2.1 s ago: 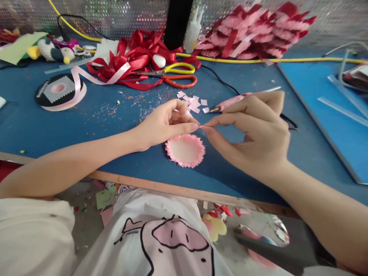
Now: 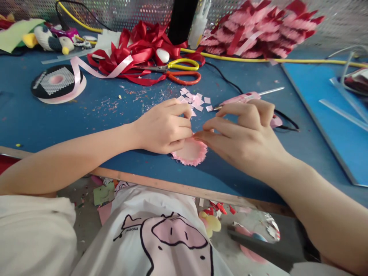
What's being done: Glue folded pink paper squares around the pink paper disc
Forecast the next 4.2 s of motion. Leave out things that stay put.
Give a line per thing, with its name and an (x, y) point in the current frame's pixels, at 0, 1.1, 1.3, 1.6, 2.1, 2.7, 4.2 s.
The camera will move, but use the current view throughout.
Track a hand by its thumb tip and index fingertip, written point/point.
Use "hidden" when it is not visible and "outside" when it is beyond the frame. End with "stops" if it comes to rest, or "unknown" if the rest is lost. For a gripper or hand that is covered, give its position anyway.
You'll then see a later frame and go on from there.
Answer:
left hand: (186, 133)/(183, 137) (186, 133)/(183, 136) (187, 133)/(183, 137) (186, 134)/(183, 140) (187, 134)/(184, 139) (184, 129)/(193, 129) (195, 117)/(196, 94)
right hand: (204, 132)/(201, 140) (195, 135)/(199, 134) (195, 135)/(197, 134) (197, 135)/(197, 135) (203, 136)/(201, 136) (204, 133)/(200, 136) (224, 110)/(212, 107)

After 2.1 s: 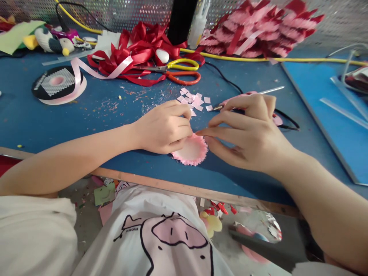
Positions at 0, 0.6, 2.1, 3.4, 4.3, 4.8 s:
left hand: (187, 134)/(185, 139) (184, 129)/(193, 129) (194, 117)/(196, 94) (203, 135)/(214, 113) (201, 148)/(223, 121) (208, 135)/(200, 127)
right hand: (203, 136)/(201, 136) (204, 133)/(200, 136) (224, 110)/(212, 107) (216, 112)/(214, 114) (217, 114)/(218, 120) (216, 112)/(214, 115)

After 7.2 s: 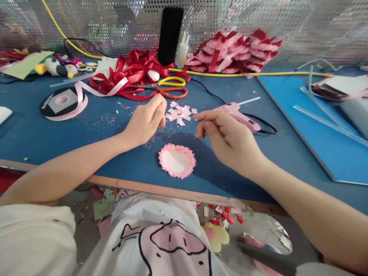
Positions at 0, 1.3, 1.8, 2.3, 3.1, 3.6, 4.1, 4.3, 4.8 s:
small pink paper square: hidden (174, 105) (177, 101) (179, 130) (177, 137) (178, 137) (175, 133) stops
left hand: (165, 103)/(163, 116) (172, 105)/(171, 104) (174, 102)/(178, 99) (176, 129)/(180, 127) (173, 134)/(180, 134) (173, 133)/(180, 136) (171, 129)/(178, 133) stops
right hand: (205, 122)/(192, 122) (222, 112)/(211, 100) (224, 115)/(215, 97) (216, 117)/(211, 99) (215, 124)/(203, 110) (203, 132)/(188, 133) (206, 123)/(200, 128) (230, 98)/(220, 122) (238, 103)/(227, 96)

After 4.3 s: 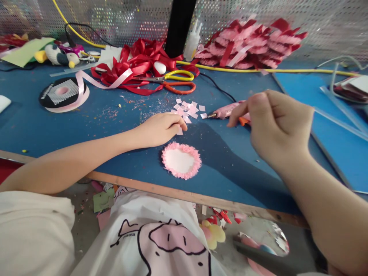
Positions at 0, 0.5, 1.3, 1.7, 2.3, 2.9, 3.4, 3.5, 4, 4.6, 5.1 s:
pink hot glue gun: (232, 110) (232, 110) (235, 108) (221, 107) (214, 111) (213, 112) (215, 113) (222, 105) (230, 111) (227, 108) (227, 108)
small pink paper square: (179, 131) (182, 130) (184, 135) (184, 136) (184, 137) (183, 137) (183, 137) (183, 136) (192, 127) (197, 130) (196, 131)
left hand: (176, 125)/(183, 132) (177, 126)/(182, 133) (177, 134)/(184, 134) (178, 134)/(184, 131) (178, 136)/(179, 129) (176, 135)/(179, 128) (176, 136)/(178, 127) (176, 135)/(178, 126) (184, 124)/(182, 121) (194, 130)/(192, 130) (207, 134)/(188, 136)
right hand: (246, 93)/(230, 121) (253, 100)/(240, 91) (235, 118)/(246, 119) (217, 125)/(241, 117) (214, 125)/(230, 120) (216, 123)/(231, 120) (225, 112)/(220, 100) (232, 110)/(229, 92) (223, 112)/(222, 105) (202, 129)/(201, 132) (205, 128)/(199, 129)

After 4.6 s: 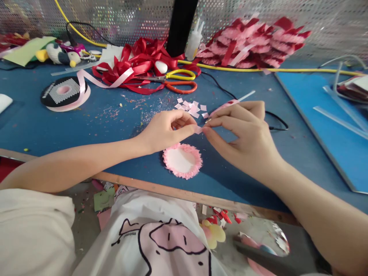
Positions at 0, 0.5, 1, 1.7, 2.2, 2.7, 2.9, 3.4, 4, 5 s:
small pink paper square: (198, 130) (197, 131) (198, 130) (209, 129) (211, 130) (207, 130) (204, 130) (199, 133) (204, 135) (195, 142)
left hand: (196, 130)/(193, 130) (208, 133)/(189, 136) (210, 133)/(190, 136) (214, 140)/(205, 132) (212, 136)/(208, 134) (203, 131)/(203, 135) (198, 130)/(200, 136) (189, 133)/(192, 137) (200, 139)/(198, 139) (187, 147)/(189, 147)
right hand: (203, 128)/(202, 132) (207, 127)/(201, 128) (198, 131)/(198, 131) (210, 131)/(211, 131) (207, 134)/(212, 132) (207, 132)/(207, 130) (205, 131)/(207, 130) (199, 135)/(204, 134) (202, 136)/(203, 133) (195, 139)/(200, 140)

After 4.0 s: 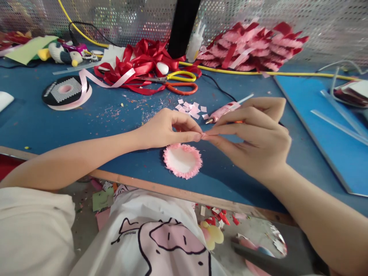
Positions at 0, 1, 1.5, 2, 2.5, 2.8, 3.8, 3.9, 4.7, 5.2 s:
small pink paper square: (204, 136) (196, 142) (200, 137) (197, 134) (197, 136) (197, 134) (198, 132) (198, 132) (195, 127) (188, 120)
left hand: (200, 139)/(198, 140) (187, 147)/(189, 147) (195, 141)/(198, 134) (195, 138)/(195, 123) (194, 138)/(193, 123) (194, 137)/(191, 122) (199, 136)/(193, 120) (198, 137)/(193, 119) (192, 128)/(188, 121) (184, 121)/(184, 117)
right hand: (202, 137)/(203, 134) (195, 139)/(200, 140) (202, 131)/(205, 136) (201, 134)/(198, 132) (197, 134)/(196, 131) (192, 139)/(196, 131) (199, 131)/(202, 130) (200, 132)/(201, 131) (200, 141)/(205, 137) (195, 170)/(195, 153)

